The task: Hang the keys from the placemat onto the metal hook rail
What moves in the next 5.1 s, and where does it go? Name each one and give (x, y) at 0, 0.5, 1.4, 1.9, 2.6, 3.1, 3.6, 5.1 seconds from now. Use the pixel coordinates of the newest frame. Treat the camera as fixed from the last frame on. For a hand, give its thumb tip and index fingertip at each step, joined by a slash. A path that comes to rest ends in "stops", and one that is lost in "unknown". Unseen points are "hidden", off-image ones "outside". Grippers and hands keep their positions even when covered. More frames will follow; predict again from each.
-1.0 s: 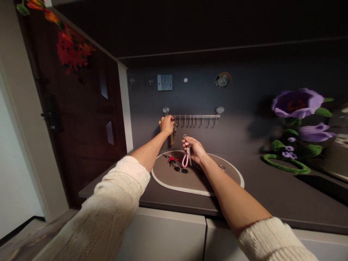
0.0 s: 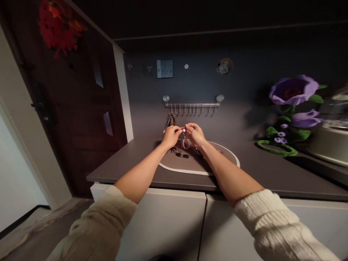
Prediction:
keys with pink loop strap: (185, 141) (177, 139) (185, 132) (183, 121) (182, 123) stops
left hand: (182, 131)/(183, 132) (172, 125)/(174, 127) (167, 125)/(169, 128) (166, 129)/(167, 131) (164, 129)/(165, 132) (166, 130)/(167, 132) (169, 135)/(171, 136) (174, 145)/(174, 147)
right hand: (185, 124)/(188, 126) (181, 128)/(183, 129) (185, 122)/(187, 125) (184, 112)/(185, 114) (182, 114)/(183, 115) (183, 118)/(185, 117) (186, 127)/(187, 124) (182, 146)/(179, 146)

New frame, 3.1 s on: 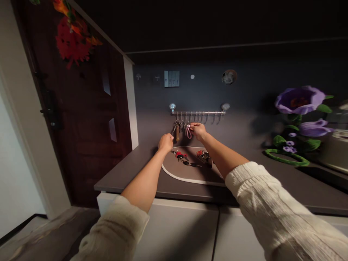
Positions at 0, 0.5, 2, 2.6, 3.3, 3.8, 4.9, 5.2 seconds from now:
small black-headed key: (184, 159) (184, 159) (186, 157) (184, 152) (186, 148) (189, 145) (191, 124) (191, 125)
left hand: (172, 137)/(173, 139) (175, 143)/(177, 144) (180, 153)/(180, 155) (182, 146)/(182, 148) (185, 143)/(184, 144) (186, 141)/(185, 143) (179, 145)/(180, 147) (179, 145)/(179, 146)
right hand: (189, 126)/(191, 125) (192, 135)/(193, 132) (188, 155)/(185, 154) (186, 151)/(186, 151) (187, 144)/(188, 145) (189, 142)/(190, 143) (193, 120)/(192, 119) (193, 122)/(192, 121)

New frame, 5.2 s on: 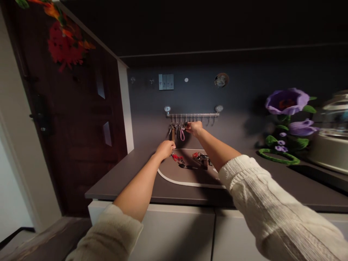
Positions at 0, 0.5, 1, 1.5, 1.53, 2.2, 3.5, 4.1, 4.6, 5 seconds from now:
key with black fob: (185, 166) (185, 166) (185, 166) (185, 166) (185, 166) (187, 166) (183, 152) (187, 148) (194, 130) (192, 126)
left hand: (174, 147)/(175, 148) (173, 146)/(174, 148) (173, 148)/(175, 149) (177, 159)/(179, 158) (177, 160)/(180, 159) (183, 167)/(184, 166) (184, 147)/(181, 148) (182, 147)/(181, 148) stops
right hand: (188, 123)/(187, 123) (190, 128)/(189, 127) (187, 141)/(187, 142) (187, 158)/(186, 158) (187, 158)/(186, 159) (188, 160)/(186, 160) (184, 148)/(185, 149) (188, 144)/(189, 145) (196, 126)/(195, 127) (194, 120)/(192, 122)

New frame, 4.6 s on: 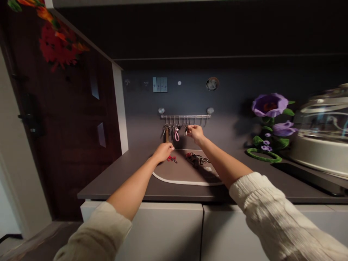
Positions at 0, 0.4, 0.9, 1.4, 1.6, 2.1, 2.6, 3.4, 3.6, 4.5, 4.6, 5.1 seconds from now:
bunch of silver keys: (212, 163) (212, 163) (212, 163) (212, 163) (212, 163) (212, 163) (212, 163) (212, 163) (211, 162) (213, 163) (214, 163) (215, 156)
left hand: (173, 148)/(174, 151) (173, 148)/(173, 150) (172, 147)/(172, 150) (172, 147)/(172, 150) (172, 148)/(172, 150) (177, 150)/(178, 152) (178, 153)/(179, 155) (168, 151)/(170, 153) (168, 151)/(170, 153) (169, 151)/(171, 153) (169, 151)/(171, 153) (181, 151)/(182, 152)

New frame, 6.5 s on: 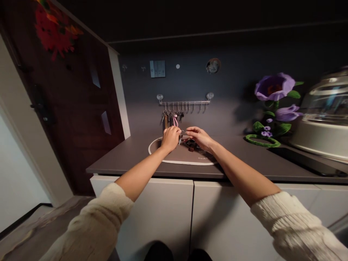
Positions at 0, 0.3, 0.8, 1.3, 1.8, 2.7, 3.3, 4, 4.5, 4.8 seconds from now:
bunch of silver keys: (182, 136) (183, 138) (185, 135) (188, 119) (187, 116) stops
left hand: (180, 131)/(180, 133) (181, 131)/(181, 133) (177, 130)/(177, 133) (166, 130)/(167, 133) (167, 130)/(168, 134) (164, 130)/(165, 133) (167, 139)/(169, 140) (169, 141)/(167, 143) (166, 142)/(168, 144) (165, 141)/(168, 143)
right hand: (186, 133)/(187, 130) (185, 134)/(185, 135) (186, 131)/(188, 132) (189, 115)/(189, 115) (188, 109)/(187, 110) (187, 113)/(187, 114) (185, 127)/(185, 127) (182, 135)/(180, 135) stops

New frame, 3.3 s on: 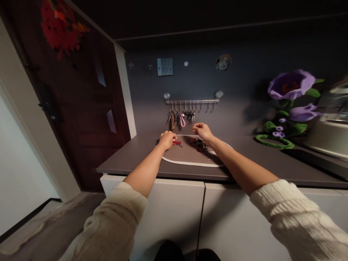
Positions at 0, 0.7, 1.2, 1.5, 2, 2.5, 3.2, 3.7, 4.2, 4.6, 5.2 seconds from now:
keys with red keychain: (176, 143) (176, 143) (176, 143) (176, 143) (176, 141) (180, 140) (187, 138) (196, 133) (201, 117) (199, 116) (199, 114)
left hand: (174, 139)/(177, 140) (176, 141)/(174, 143) (173, 142)/(175, 144) (172, 141)/(175, 144) (172, 138)/(175, 140) (180, 130)/(182, 130) (183, 128)/(184, 127) (180, 130)/(181, 134) (182, 134)/(181, 139) stops
right hand: (193, 127)/(193, 127) (190, 135)/(188, 135) (190, 136)/(187, 135) (190, 136)/(187, 135) (190, 136)/(187, 135) (188, 134)/(186, 133) (184, 132)/(184, 134) (192, 124)/(192, 126) (200, 110)/(200, 111) (198, 110)/(197, 110) (198, 109)/(197, 109)

